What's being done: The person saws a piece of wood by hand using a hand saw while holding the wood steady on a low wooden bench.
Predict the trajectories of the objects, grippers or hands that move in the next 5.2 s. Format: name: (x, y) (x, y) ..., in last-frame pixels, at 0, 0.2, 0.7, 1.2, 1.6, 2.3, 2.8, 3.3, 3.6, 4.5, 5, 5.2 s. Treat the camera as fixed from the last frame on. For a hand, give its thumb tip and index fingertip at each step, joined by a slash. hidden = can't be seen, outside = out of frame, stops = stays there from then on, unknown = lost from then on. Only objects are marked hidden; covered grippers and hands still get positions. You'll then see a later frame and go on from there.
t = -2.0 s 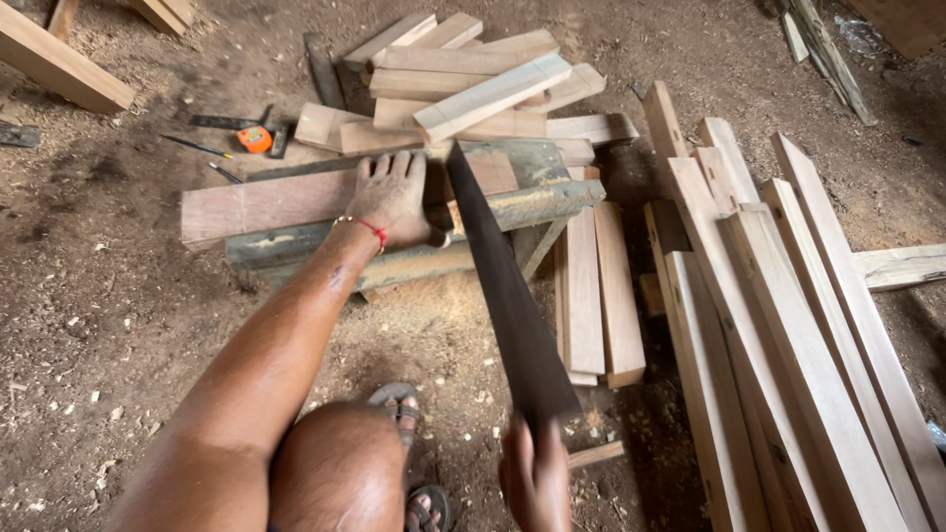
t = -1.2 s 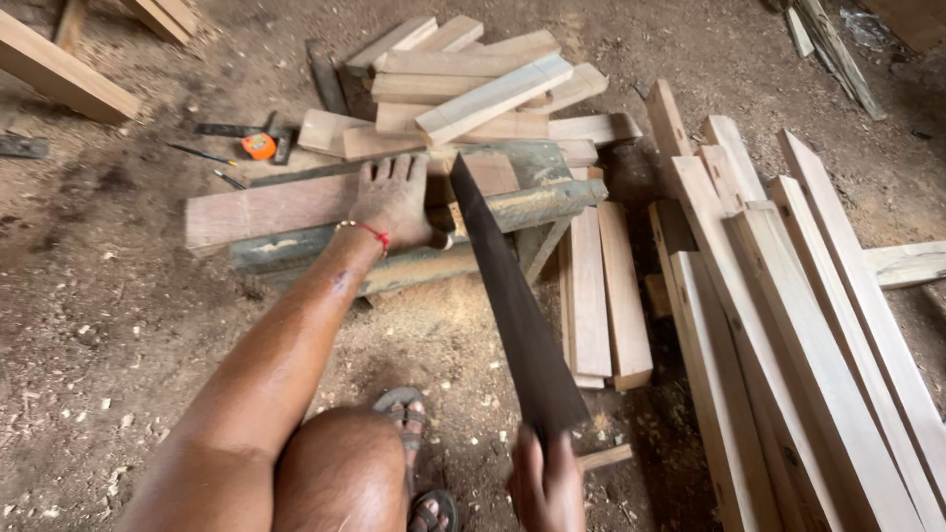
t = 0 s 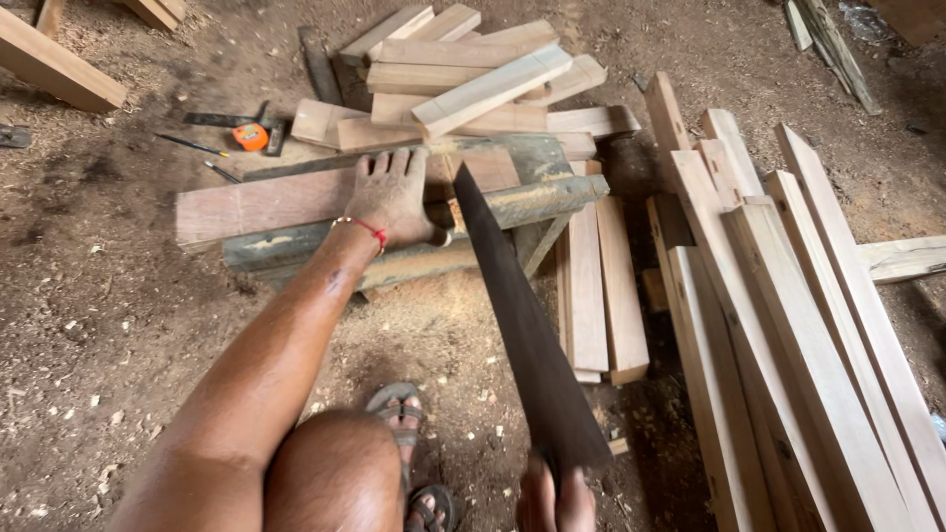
hand saw: (534, 355) (506, 263) (536, 358) (510, 291) (532, 339) (520, 315) (533, 352) (508, 281) (505, 267) (484, 214) (494, 232) (485, 218)
right hand: (544, 443)/(543, 431) (514, 366)/(522, 353) (549, 461)/(543, 444) (518, 394)/(512, 397) (542, 439)/(528, 439) (530, 402)/(528, 405) (543, 453)/(548, 442) (521, 380)/(513, 385) (517, 367)/(513, 376) (501, 322)/(497, 320) (508, 332)/(510, 333) (506, 327)/(507, 321)

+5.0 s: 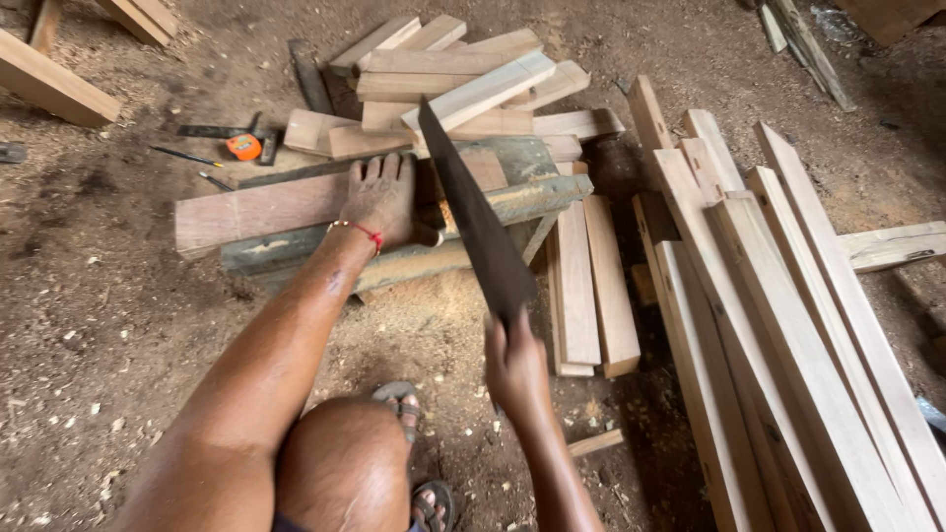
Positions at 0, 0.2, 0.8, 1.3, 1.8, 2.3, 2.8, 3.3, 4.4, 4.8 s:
hand saw: (480, 229) (471, 216) (501, 289) (522, 369) (608, 397) (599, 395) (596, 393) (593, 390) (605, 380) (533, 339)
reddish-brown wooden plank: (337, 199) (333, 195) (340, 196) (341, 200) (346, 185) (352, 191) (353, 204) (353, 205) (354, 185) (354, 197)
left hand: (438, 245)/(405, 151) (436, 243)/(404, 151) (440, 247)/(406, 150) (440, 239)/(410, 147) (432, 184)/(409, 134) (452, 190)/(427, 149) (445, 200)/(438, 168) (468, 187)/(439, 176) (433, 166)/(423, 155) (443, 243)/(415, 143)
right hand: (497, 326)/(498, 328) (494, 322)/(495, 316) (513, 386)/(501, 403) (544, 474)/(537, 470) (591, 453)/(582, 448) (574, 449)/(565, 451) (572, 450)/(565, 448) (568, 452)/(564, 450) (592, 478)/(598, 454) (548, 452)/(535, 441)

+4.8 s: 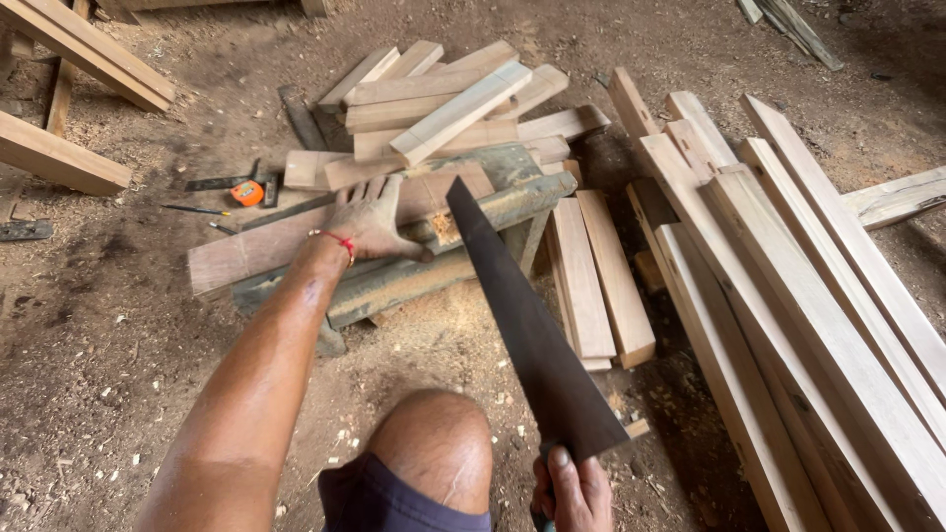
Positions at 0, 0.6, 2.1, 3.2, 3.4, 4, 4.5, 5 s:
hand saw: (532, 340) (476, 254) (485, 275) (609, 395) stops
reddish-brown wooden plank: (343, 226) (341, 230) (341, 227) (352, 209) (351, 214) (361, 209) (360, 222) (383, 201)
left hand: (432, 258)/(395, 168) (433, 264)/(391, 173) (427, 259)/(392, 172) (436, 197)/(404, 158) (435, 201)/(410, 149) (309, 259)/(281, 219) (277, 276)/(235, 245) (311, 250)/(268, 236)
right hand: (560, 450)/(548, 441) (504, 336)/(503, 334) (518, 368)/(505, 379) (588, 462)/(588, 453) (588, 459)/(587, 453) (590, 459)/(586, 462) (586, 464)/(582, 461) (584, 465)/(583, 462)

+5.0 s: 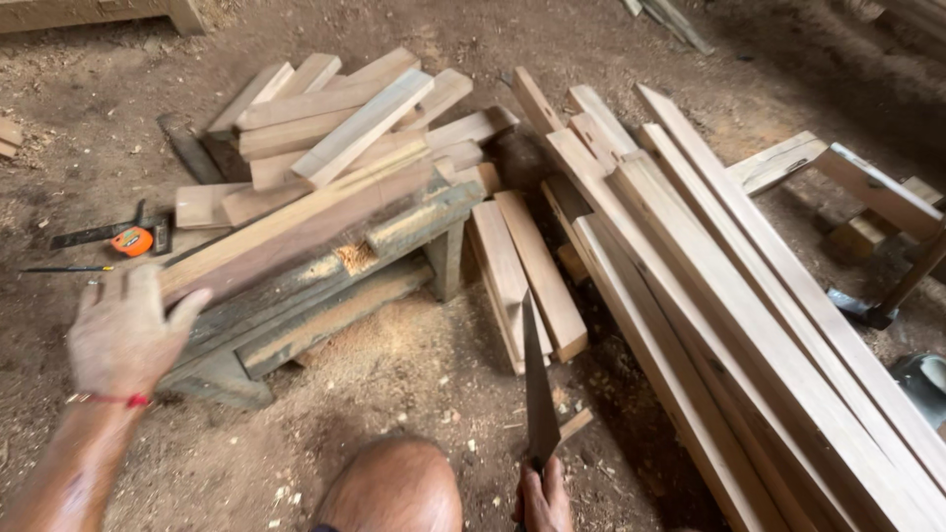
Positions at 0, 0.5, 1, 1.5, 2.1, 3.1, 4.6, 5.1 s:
hand saw: (538, 396) (559, 390) (819, 405) (773, 481) (786, 472) (770, 459) (772, 476) (770, 469)
reddish-brown wooden plank: (288, 232) (440, 132) (471, 166) stops
pale wooden plank: (506, 276) (506, 276) (506, 276) (506, 276) (506, 276) (478, 272) (280, 188) (197, 216)
left hand: (208, 295)/(154, 287) (417, 231)/(377, 169) (389, 263)/(362, 226) (469, 221)/(452, 177) (471, 271)/(464, 229) (507, 358)/(462, 314) (182, 262)/(201, 222) (91, 318)/(107, 245)
right hand: (528, 466)/(528, 462) (554, 454)/(549, 460) (759, 485)/(782, 474) outside outside outside outside outside

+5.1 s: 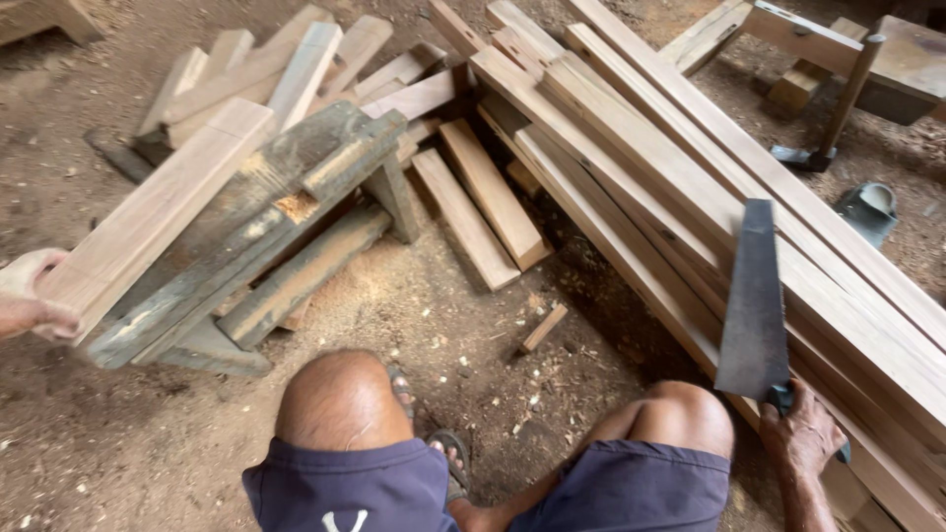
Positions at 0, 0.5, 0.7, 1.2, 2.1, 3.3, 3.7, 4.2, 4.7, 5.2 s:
hand saw: (755, 313) (762, 205) (649, 212) (535, 276) (553, 277) (386, 221) (353, 213) (343, 217) (301, 188) (338, 216)
pale wooden plank: (160, 214) (190, 215) (210, 225) (208, 227) (162, 246) (170, 245) (163, 241) (164, 240) (157, 238) (154, 242)
left hand: (92, 327)/(84, 260) (102, 331)/(131, 275) (117, 323)/(130, 282) (270, 206)/(237, 167) (285, 190)/(245, 157) (305, 241)/(246, 165) (305, 242)/(242, 170) (297, 244)/(240, 171) stops
right hand: (765, 403)/(793, 375) (718, 308)/(721, 304) (612, 331)/(616, 305) (545, 354)/(547, 342) (567, 360)/(578, 337) (434, 306)/(424, 313) (416, 284)/(410, 310) (408, 290)/(406, 315) (365, 260)/(369, 287) (398, 293)/(402, 318)

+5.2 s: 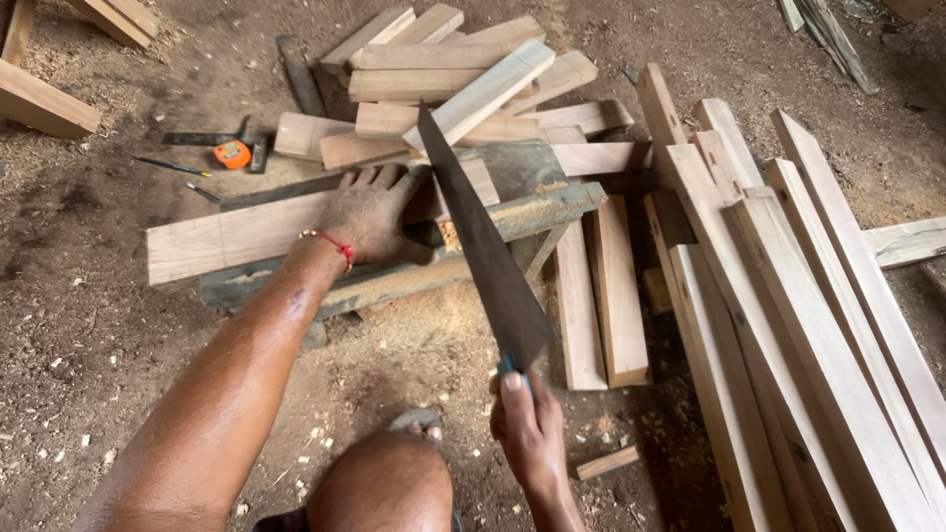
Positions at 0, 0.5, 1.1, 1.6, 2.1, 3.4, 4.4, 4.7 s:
hand saw: (489, 263) (467, 214) (488, 259) (520, 324) (488, 252) (488, 256) (530, 362) (463, 195)
right hand: (513, 378)/(496, 397) (490, 325)/(477, 341) (512, 373)/(512, 369) (543, 447)/(550, 421) (506, 368)/(535, 345) (509, 378)/(530, 338) (546, 490)/(544, 465) (478, 290)/(481, 280)

